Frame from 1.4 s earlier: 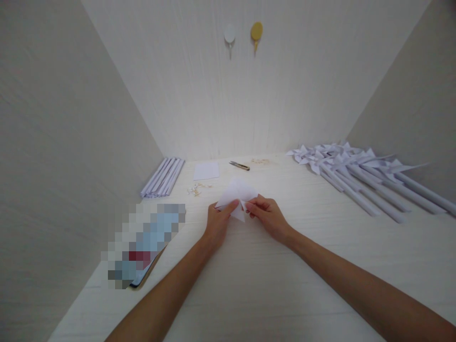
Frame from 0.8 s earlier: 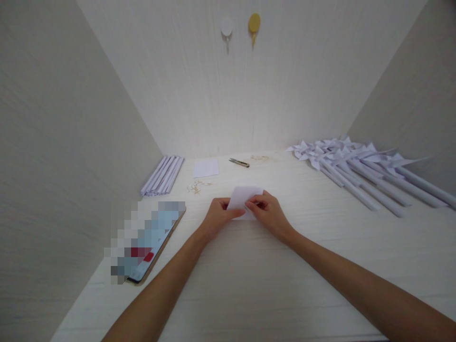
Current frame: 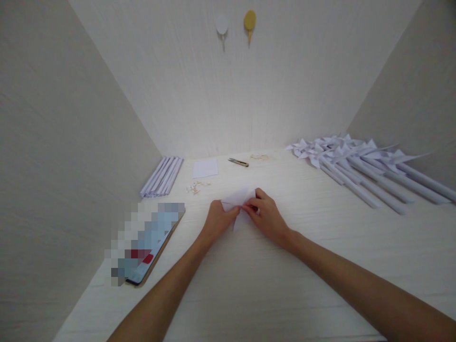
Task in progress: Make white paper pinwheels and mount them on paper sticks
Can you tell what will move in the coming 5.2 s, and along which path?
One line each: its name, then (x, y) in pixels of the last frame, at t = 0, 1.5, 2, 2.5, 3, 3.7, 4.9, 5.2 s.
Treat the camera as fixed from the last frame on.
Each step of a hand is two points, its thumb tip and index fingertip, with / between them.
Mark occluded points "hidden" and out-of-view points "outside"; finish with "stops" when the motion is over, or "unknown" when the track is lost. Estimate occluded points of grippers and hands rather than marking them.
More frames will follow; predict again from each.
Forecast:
white paper pinwheel: (239, 202) (237, 195) (237, 197) (240, 208) (238, 212) (234, 197) (239, 199) (241, 205)
left hand: (240, 207)/(241, 208) (240, 200)/(240, 200) (239, 202)/(241, 205) (240, 204)/(243, 207) (240, 209)/(241, 205) (235, 198)/(233, 195) (241, 207)/(244, 202) (240, 203)/(242, 211)
right hand: (244, 205)/(243, 212) (243, 199)/(248, 205) (244, 201)/(250, 206) (245, 205)/(256, 193) (246, 205)/(251, 190) (241, 206)/(241, 206) (242, 201)/(244, 207) (245, 202)/(247, 208)

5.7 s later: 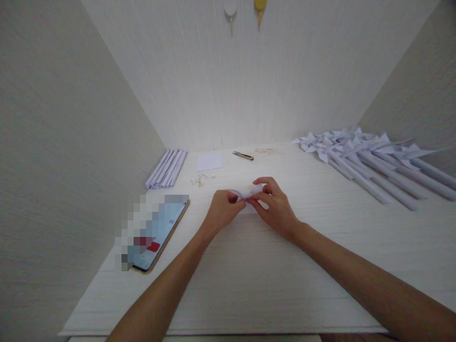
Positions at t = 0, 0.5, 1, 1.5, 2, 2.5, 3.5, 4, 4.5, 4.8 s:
left hand: (244, 201)/(238, 210) (238, 192)/(238, 191) (234, 192)/(234, 186) (236, 193)/(237, 188) (244, 196)/(244, 198) (247, 196)/(248, 198) (245, 196)/(247, 201) (244, 198)/(246, 202) (249, 194)/(249, 193) (248, 194)/(248, 193)
right hand: (250, 199)/(251, 205) (252, 207)/(240, 210) (252, 198)/(244, 203) (244, 204)/(245, 209) (249, 196)/(248, 201) (250, 194)/(251, 200) (251, 193)/(258, 191) (248, 198)/(258, 186) stops

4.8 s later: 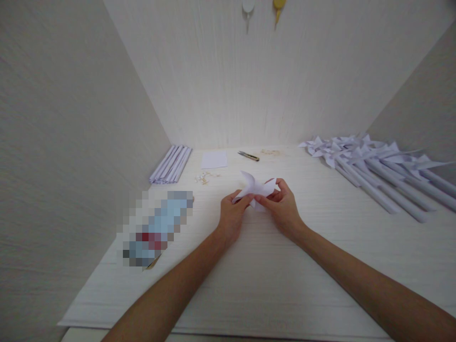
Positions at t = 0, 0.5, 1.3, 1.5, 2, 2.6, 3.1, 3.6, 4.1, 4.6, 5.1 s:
white paper pinwheel: (254, 190) (253, 199) (249, 198) (248, 198) (241, 185) (248, 186) stops
small wooden pin: hidden hidden (215, 174) (223, 176) (254, 184) hidden hidden hidden hidden hidden hidden
right hand: (255, 196)/(268, 188) (263, 179)/(266, 180) (219, 172)/(218, 174) (235, 170)/(233, 168) (260, 187)/(260, 184) (254, 193)/(252, 197) (253, 192)/(256, 199) (254, 193)/(258, 202) (255, 194)/(260, 204) (258, 193)/(259, 200) (255, 195)/(256, 202)

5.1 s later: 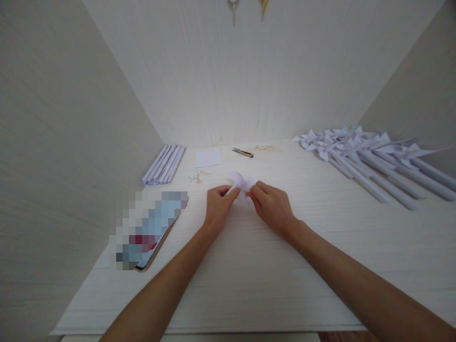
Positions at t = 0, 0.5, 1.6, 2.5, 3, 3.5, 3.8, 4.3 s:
left hand: (240, 189)/(241, 194) (240, 190)/(246, 190) (240, 189)/(244, 190) (241, 191)/(247, 190) (241, 191)/(248, 190) stops

